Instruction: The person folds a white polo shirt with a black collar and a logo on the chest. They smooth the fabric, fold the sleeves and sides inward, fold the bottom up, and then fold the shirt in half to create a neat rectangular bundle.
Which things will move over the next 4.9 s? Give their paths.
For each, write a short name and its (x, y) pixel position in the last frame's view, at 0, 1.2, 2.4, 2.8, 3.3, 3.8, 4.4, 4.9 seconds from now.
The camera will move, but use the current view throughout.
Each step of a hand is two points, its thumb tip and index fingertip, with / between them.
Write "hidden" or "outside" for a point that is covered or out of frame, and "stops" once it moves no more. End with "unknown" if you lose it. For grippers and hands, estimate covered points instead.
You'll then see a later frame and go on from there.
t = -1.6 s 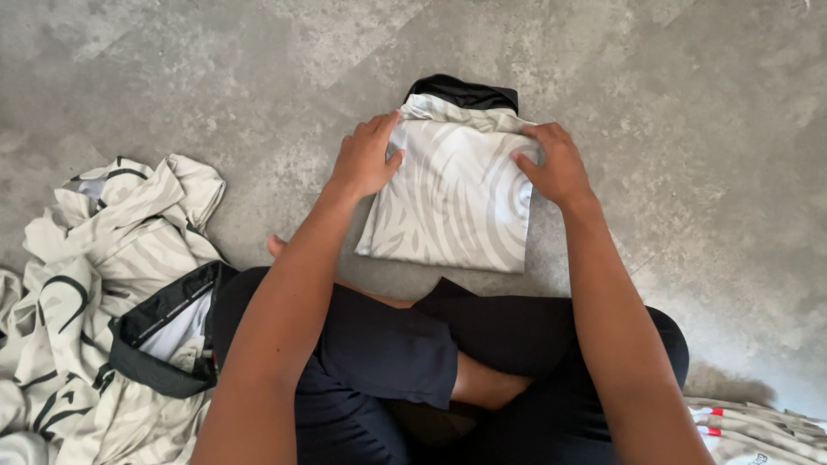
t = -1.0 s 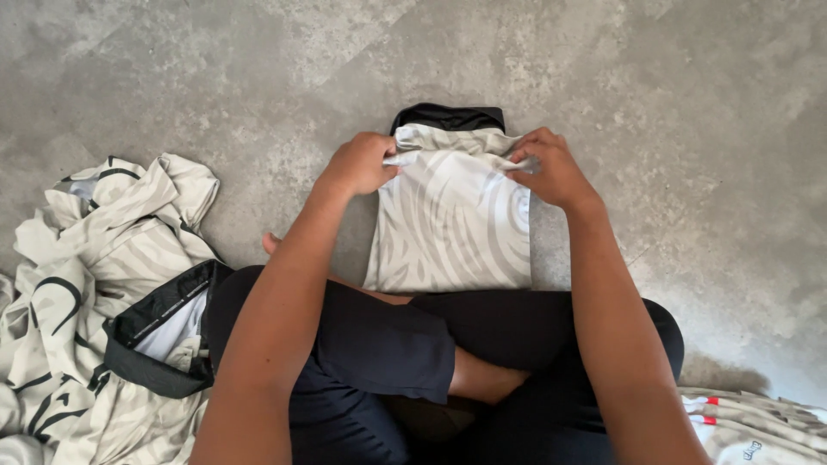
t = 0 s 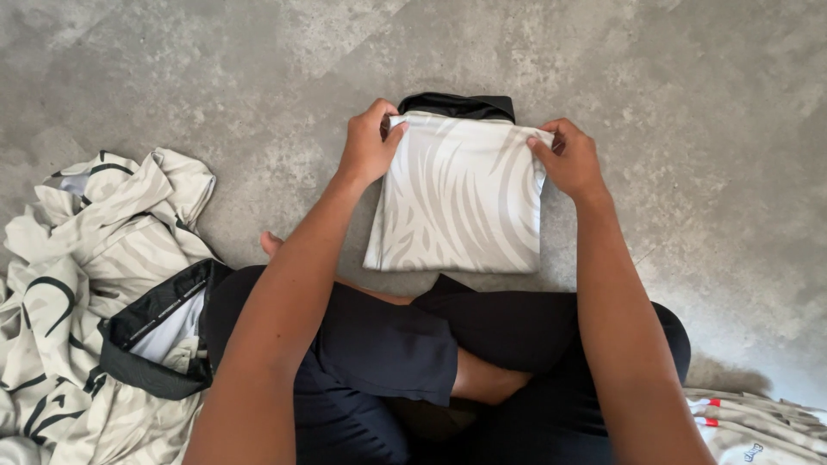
white patterned polo shirt with black collar: (459, 186) (457, 187) (459, 203) stops
left hand: (404, 126)/(397, 119) (432, 140)/(432, 103) (417, 130)/(419, 121) (413, 127)/(411, 118) (415, 125)/(395, 122) (415, 132)/(397, 128) (410, 135)/(411, 127) (403, 156)/(393, 143)
right hand: (534, 144)/(542, 134) (490, 138)/(491, 118) (501, 131)/(499, 126) (494, 132)/(495, 119) (497, 131)/(505, 126) (496, 146)/(501, 135) (499, 138)/(497, 133) (534, 163)/(537, 160)

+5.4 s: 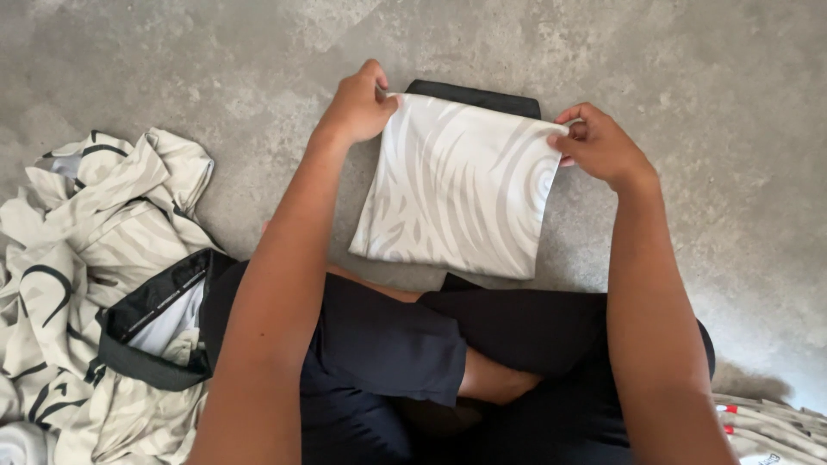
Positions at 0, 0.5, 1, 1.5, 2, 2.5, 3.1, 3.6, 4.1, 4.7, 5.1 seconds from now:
white patterned polo shirt with black collar: (461, 180) (456, 195) (462, 204) (461, 206) (463, 207) (465, 201) (461, 201) (463, 195) stops
left hand: (398, 95)/(386, 91) (357, 239)/(342, 235) (365, 257)/(350, 245) (371, 261)/(357, 244) (383, 255)/(378, 251) (394, 244)/(378, 232) (393, 274)/(366, 257) (371, 252)/(371, 243) (380, 207)/(373, 207) (383, 198)/(383, 192) (388, 196)/(378, 194)
right hand: (551, 137)/(555, 129) (467, 199)/(468, 192) (362, 263)/(383, 264) (380, 253)/(387, 254) (390, 245)/(391, 249) (403, 241)/(393, 235) (538, 225)/(549, 228) (532, 233)/(543, 216) (536, 215)/(541, 224) (542, 194)/(555, 195) (542, 194)/(553, 192)

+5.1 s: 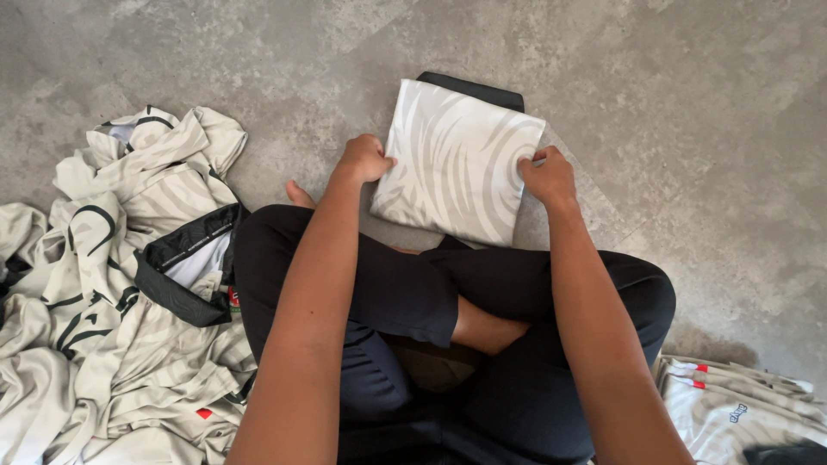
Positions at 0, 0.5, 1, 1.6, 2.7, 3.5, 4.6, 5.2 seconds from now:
white patterned polo shirt with black collar: (457, 160) (463, 164) (467, 157) (467, 157) (508, 101) (504, 112) (510, 145) (513, 143)
left hand: (394, 163)/(385, 164) (398, 151)/(387, 159) (464, 150)/(460, 111) (458, 152)/(442, 111) (453, 167)/(462, 129) (433, 169)/(425, 152) (436, 184)/(419, 185) (446, 149)/(436, 158)
right hand: (523, 163)/(533, 164) (533, 163)/(541, 155) (467, 151)/(474, 115) (455, 170)/(469, 127) (503, 152)/(533, 118) (508, 188)/(519, 162) (489, 224)/(507, 185) (461, 195)/(465, 161)

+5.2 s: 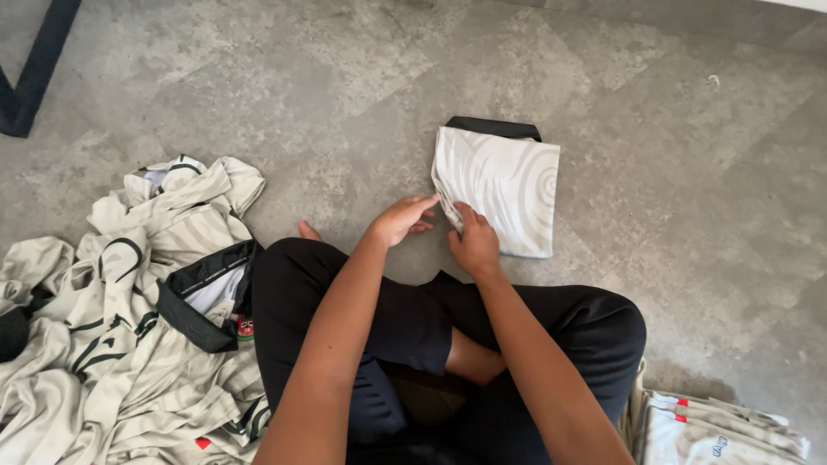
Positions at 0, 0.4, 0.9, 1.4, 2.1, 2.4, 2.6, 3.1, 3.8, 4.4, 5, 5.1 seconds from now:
white patterned polo shirt with black collar: (496, 189) (471, 213) (466, 214) (468, 211) (465, 210) (469, 210) (466, 205) (457, 187) (457, 195) (457, 182) stops
left hand: (439, 193)/(431, 201) (425, 201)/(414, 204) (428, 198)/(423, 186) (437, 210)/(428, 213) (417, 179)/(426, 186) (398, 165)/(406, 163) (399, 166)/(405, 168) (366, 120)/(393, 143) (418, 183)/(409, 177) (416, 178)/(409, 172) (409, 209)/(384, 195) (411, 214)/(385, 203)
right hand: (453, 232)/(456, 203) (425, 263)/(429, 228) (435, 183)/(453, 186) (450, 184)/(458, 186) (418, 192)/(439, 184) (434, 195)/(448, 185) (446, 188)/(456, 177) (492, 176)/(484, 170) (500, 204)/(504, 202) (499, 205)/(504, 205) (493, 222)/(510, 217) (490, 225)/(509, 223)

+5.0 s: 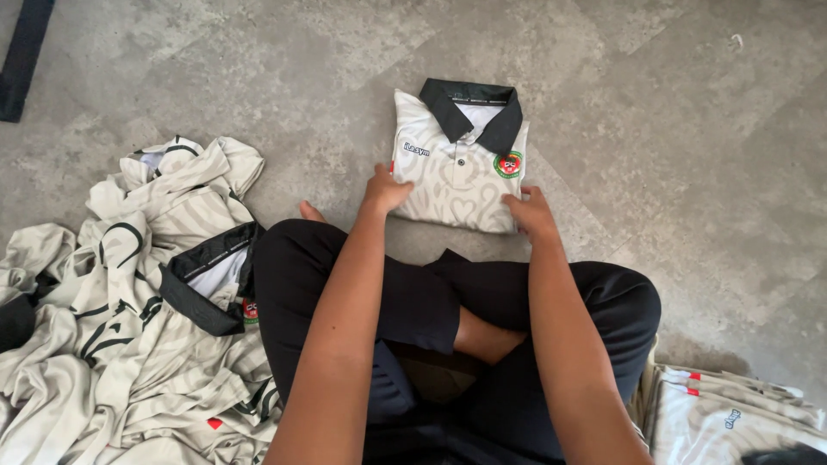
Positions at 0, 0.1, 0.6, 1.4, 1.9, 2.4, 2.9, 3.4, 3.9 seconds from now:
left hand: (414, 186)/(388, 172) (416, 191)/(389, 180) (395, 200)/(386, 192) (399, 188)/(390, 189) (402, 192)/(394, 189) (402, 140)/(395, 146) (398, 116)/(397, 114) (437, 125)/(437, 116) (457, 150)/(463, 139)
right hand: (502, 197)/(519, 192) (499, 200)/(518, 198) (515, 209)/(525, 203) (518, 205)/(518, 202) (490, 191)/(493, 182) (426, 226)/(412, 208) (417, 224)/(412, 211) (425, 201)/(424, 197) (472, 164)/(468, 151)

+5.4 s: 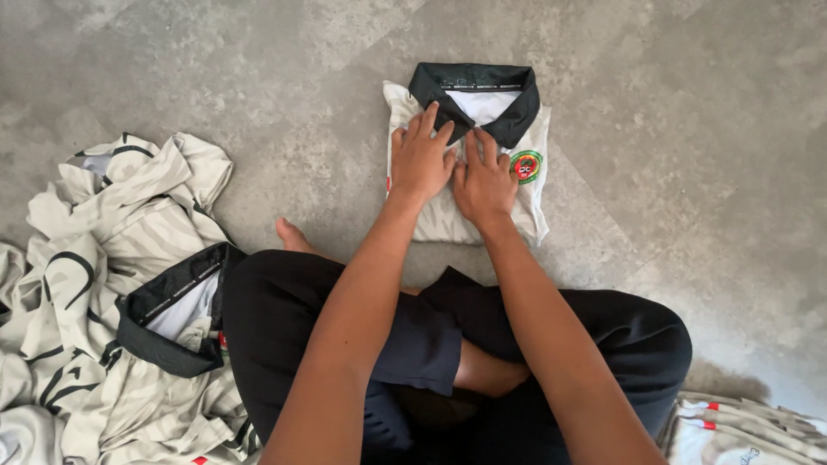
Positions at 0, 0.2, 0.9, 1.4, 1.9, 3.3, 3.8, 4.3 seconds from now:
left hand: (453, 151)/(451, 126) (453, 151)/(452, 126) (465, 166)/(477, 137) (472, 167)/(488, 136) (477, 170)/(485, 134) (482, 163)/(491, 139) (475, 161)/(484, 136) (471, 161)/(484, 133)
right hand: (459, 165)/(468, 136) (459, 165)/(469, 135) (494, 153)/(483, 143) (527, 114)/(507, 93) (516, 100)/(508, 96) (500, 144)/(500, 109) (500, 152)/(499, 137) (497, 131)/(495, 127)

